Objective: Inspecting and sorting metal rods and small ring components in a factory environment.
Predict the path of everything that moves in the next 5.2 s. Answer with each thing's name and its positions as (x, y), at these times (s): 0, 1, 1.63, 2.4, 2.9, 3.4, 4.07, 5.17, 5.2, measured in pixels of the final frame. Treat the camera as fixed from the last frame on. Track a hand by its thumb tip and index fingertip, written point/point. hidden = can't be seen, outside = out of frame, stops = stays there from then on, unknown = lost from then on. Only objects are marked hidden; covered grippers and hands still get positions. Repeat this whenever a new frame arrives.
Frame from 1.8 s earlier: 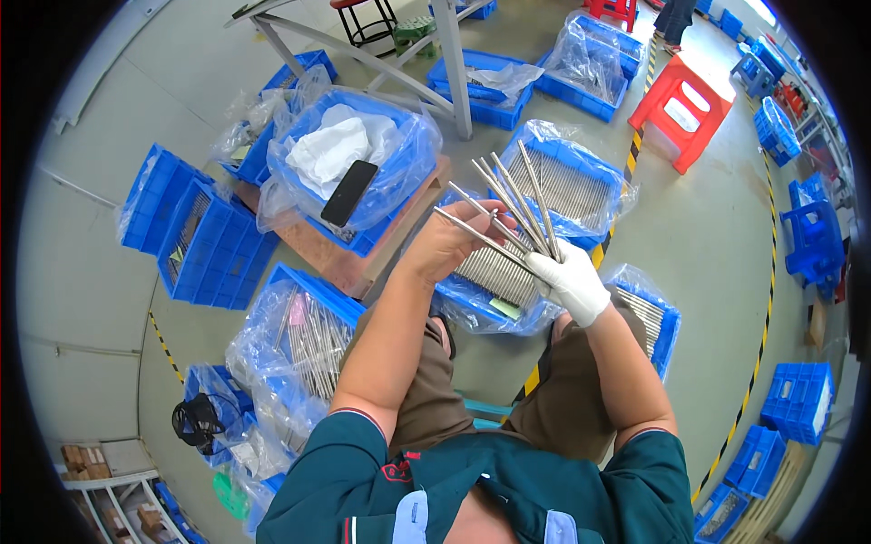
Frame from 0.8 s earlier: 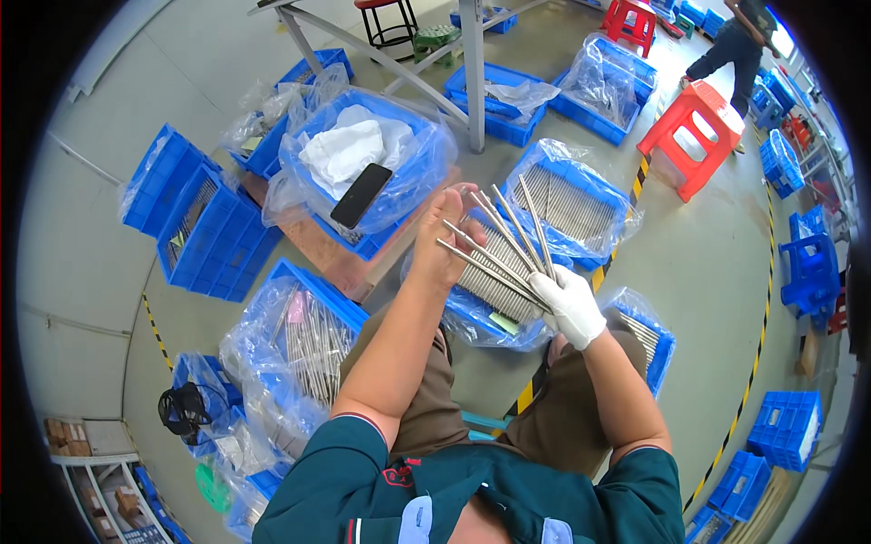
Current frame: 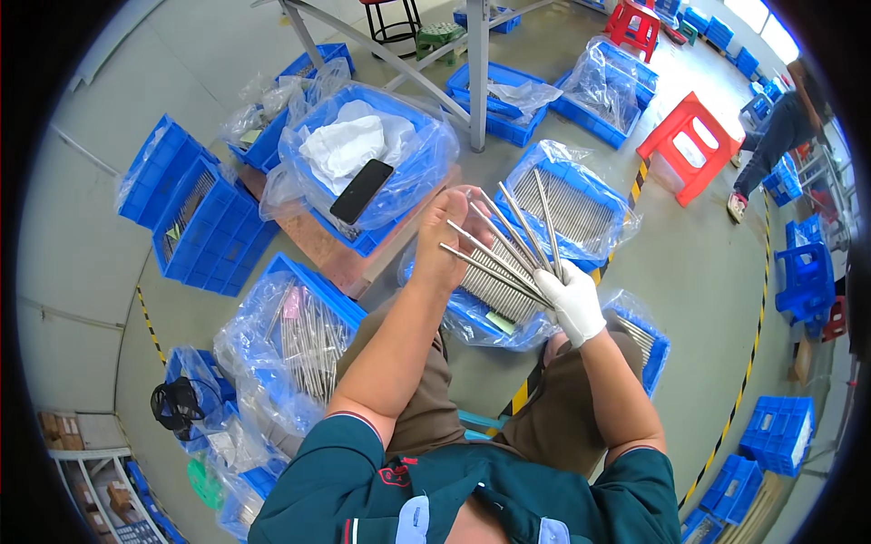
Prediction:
small metal ring: (470, 196) (483, 222) (518, 236) (464, 196) (480, 204) (472, 203) (463, 203) (481, 225) (481, 225)
left hand: (451, 193)/(478, 194) (481, 226)/(496, 210) (513, 238)/(526, 231) (445, 191)/(472, 191) (468, 203)/(490, 201) (495, 231)/(504, 220) (456, 192)/(466, 202) (472, 212)/(487, 221) (470, 213)/(485, 221)
right hand: (539, 272)/(535, 273) (544, 275)/(539, 279) (548, 269)/(539, 274) (543, 273)/(535, 281) (540, 275)/(531, 282) (544, 274)/(536, 284) (538, 277)/(553, 281) stops

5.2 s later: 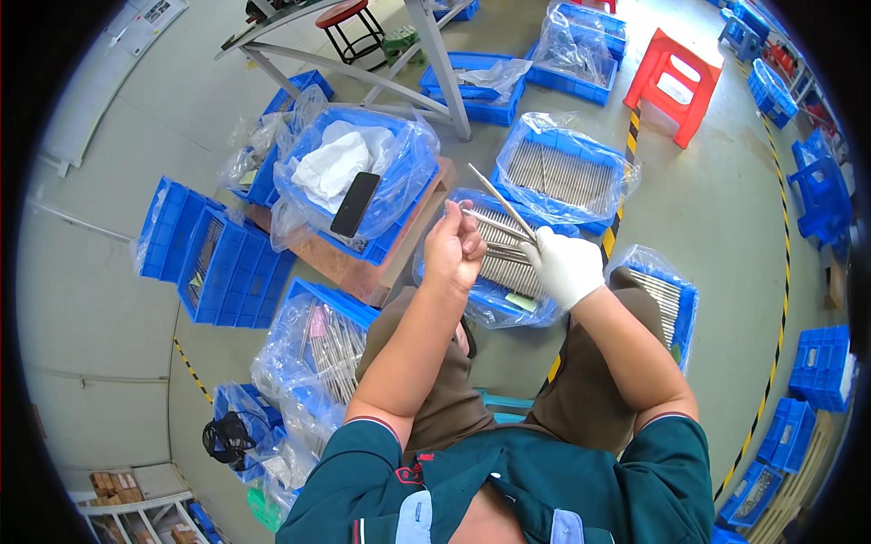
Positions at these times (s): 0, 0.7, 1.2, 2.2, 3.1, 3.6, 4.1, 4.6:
bunch of metal rods: (512, 235) (512, 233) (501, 276) (502, 267) (475, 261) (522, 257) (561, 226) (503, 246)
small metal ring: (463, 209) (453, 199) (444, 191) (493, 207) (461, 190) hidden hidden hidden
left hand: (449, 201)/(467, 205) (471, 204)/(482, 215) (426, 182)/(454, 188) (481, 205)/(499, 206) (442, 177)/(470, 186) (462, 171)/(490, 174) (526, 226)/(551, 243) (458, 183)/(451, 198)
right hand: (526, 247)/(545, 249) (528, 244)/(546, 246) (523, 276)/(527, 289) (524, 266)/(531, 287) (496, 295)/(487, 305) (502, 235)/(512, 255) (543, 190)/(549, 180) (542, 231)/(519, 259)

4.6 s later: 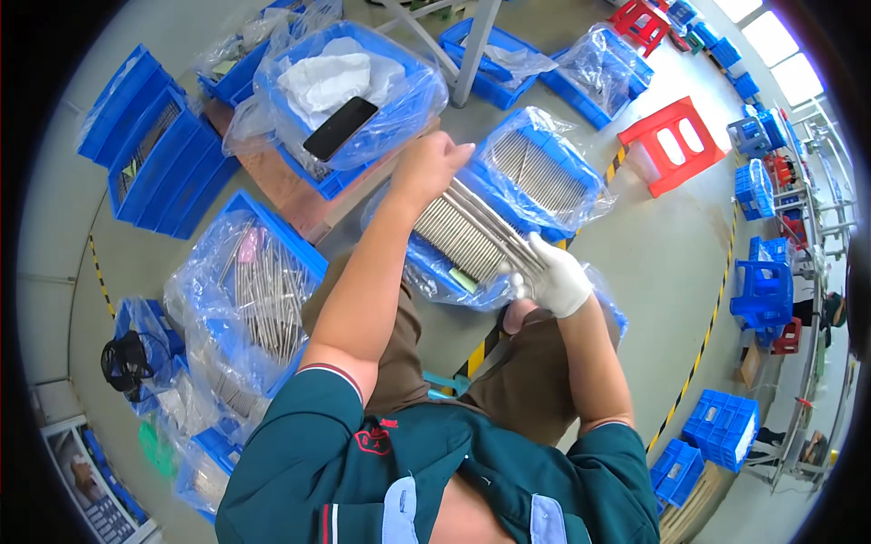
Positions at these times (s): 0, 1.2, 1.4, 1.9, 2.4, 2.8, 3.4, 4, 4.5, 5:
bunch of metal rods: (493, 227) (565, 190) (556, 189) (534, 202) (539, 194) (549, 196) (520, 205) (536, 202) (507, 216) (512, 216)
small metal ring: hidden hidden hidden (467, 139) (509, 180) (456, 125) hidden hidden (463, 143) (504, 194)
left hand: (471, 148)/(452, 159) (450, 125)/(468, 143) (445, 122)/(470, 136) (454, 132)/(474, 140) (504, 178)/(516, 177) (446, 124)/(462, 121) (476, 154)/(484, 151) (495, 187)/(501, 174) (452, 135)/(470, 145) (502, 195)/(509, 188)
right hand: (538, 228)/(505, 246) (551, 218)/(549, 227) (544, 223)/(545, 228) (531, 235)/(531, 229) (533, 226)/(529, 223) (544, 230)/(546, 220) (517, 241)/(514, 231) (537, 235)/(527, 226) (518, 248)/(508, 248) (524, 242)/(513, 242)

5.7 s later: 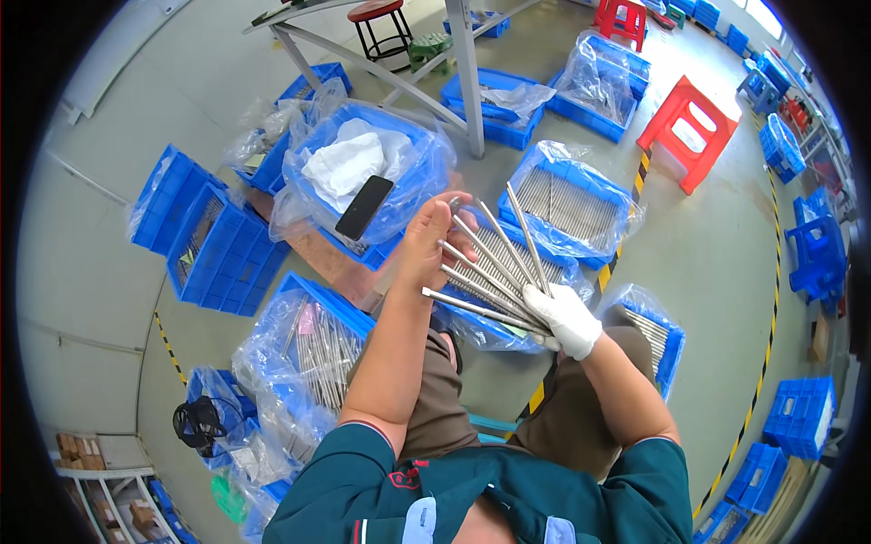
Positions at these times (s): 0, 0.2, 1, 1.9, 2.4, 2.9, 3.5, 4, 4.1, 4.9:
bunch of metal rods: (506, 277) (505, 277) (508, 275) (488, 291) (495, 278) (480, 304) (486, 295) (499, 283) (510, 269) (483, 275)
small metal ring: (455, 204) (453, 208) (500, 261) (449, 212) (501, 260) (446, 202) (498, 246) (411, 175) (399, 176) hidden
left hand: (436, 202)/(467, 201) (431, 209)/(466, 201) (489, 266)/(515, 251) (431, 212)/(465, 207) (485, 259)/(519, 246) (423, 197)/(460, 196) (481, 243)/(511, 241) (392, 170)/(423, 168) (380, 176)/(411, 171) (551, 262)/(573, 281)
right hand: (528, 287)/(527, 308) (528, 286)/(525, 312) (531, 291)/(530, 320) (511, 311)/(517, 337) (523, 299)/(528, 337) (508, 319)/(511, 358) (516, 311)/(514, 346) (518, 305)/(521, 345) (538, 284)/(520, 314) (474, 284)/(473, 289)

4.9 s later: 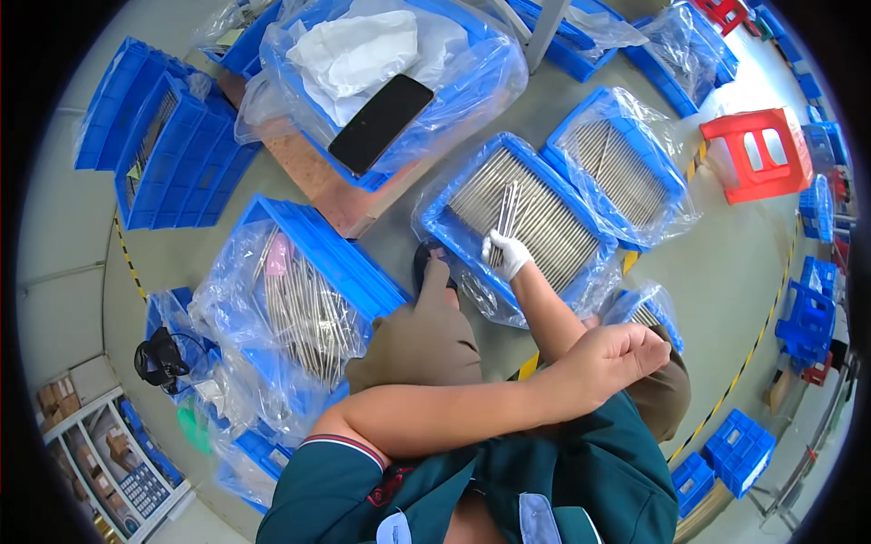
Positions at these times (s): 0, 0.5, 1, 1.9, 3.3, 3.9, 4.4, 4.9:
bunch of metal rods: (505, 222) (478, 203) hidden hidden hidden hidden hidden hidden
bunch of metal rods: hidden hidden hidden hidden hidden (643, 202) (642, 195) (725, 201)
small metal ring: hidden hidden hidden hidden (601, 255) (606, 235) (606, 262) (578, 205)
left hand: (664, 351)/(665, 363) (644, 326)/(655, 334) (629, 312)/(641, 321) (622, 299)/(637, 307) (599, 243)/(606, 259) (601, 222)/(608, 241) (602, 247)/(611, 265) (564, 185)/(586, 210)
right hand: (491, 229)/(488, 235) (474, 199)/(468, 201) (494, 210)/(500, 213) (510, 196)/(514, 198) (629, 212)/(634, 217) (631, 214)/(631, 222) (634, 192)/(625, 205) (714, 243)/(698, 257)

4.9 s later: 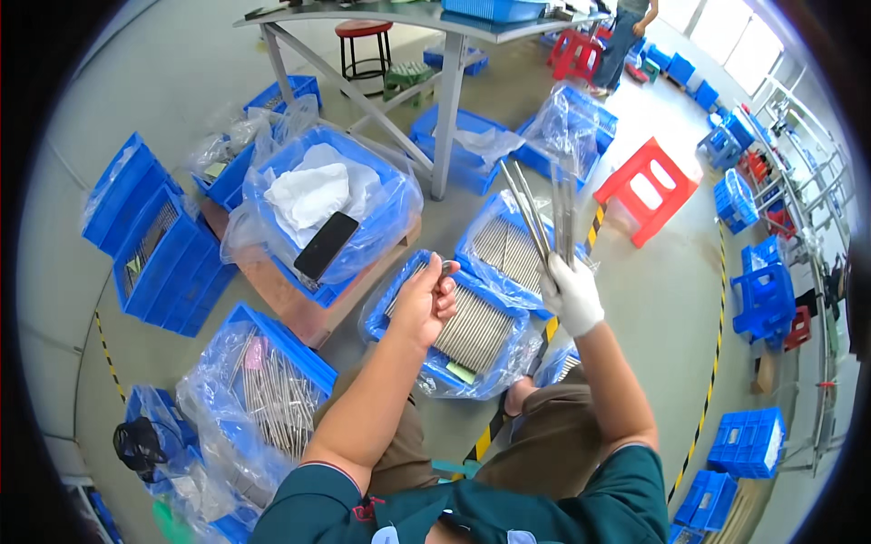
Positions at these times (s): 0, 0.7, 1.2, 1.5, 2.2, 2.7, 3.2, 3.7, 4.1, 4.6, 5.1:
bunch of metal rods: (550, 224) (494, 296) (499, 293) (503, 294) (504, 304) (493, 312) (481, 325) (473, 323) (479, 322) stops
small metal ring: (446, 267) (419, 263) (471, 288) (473, 290) (478, 295) (429, 262) (444, 265) (445, 264) (453, 279) (456, 285) (479, 313)
left hand: (433, 256)/(454, 269) (405, 255)/(435, 258) (467, 290)/(481, 285) (455, 282)/(464, 280) (474, 296)/(490, 292) (416, 257)/(447, 262) (428, 263)/(452, 261) (433, 260)/(449, 262) (453, 279)/(461, 274) (453, 292)/(459, 275) (478, 322)/(480, 306)
right hand: (552, 255)/(548, 271) (508, 331)/(512, 329) (506, 328)/(507, 331) (509, 327)/(509, 335) (508, 338)/(508, 343) (505, 335)/(501, 346) (494, 344)/(491, 356) (489, 342)/(487, 355) (499, 337)/(493, 342) (503, 336)/(499, 340) (501, 339)/(492, 336)

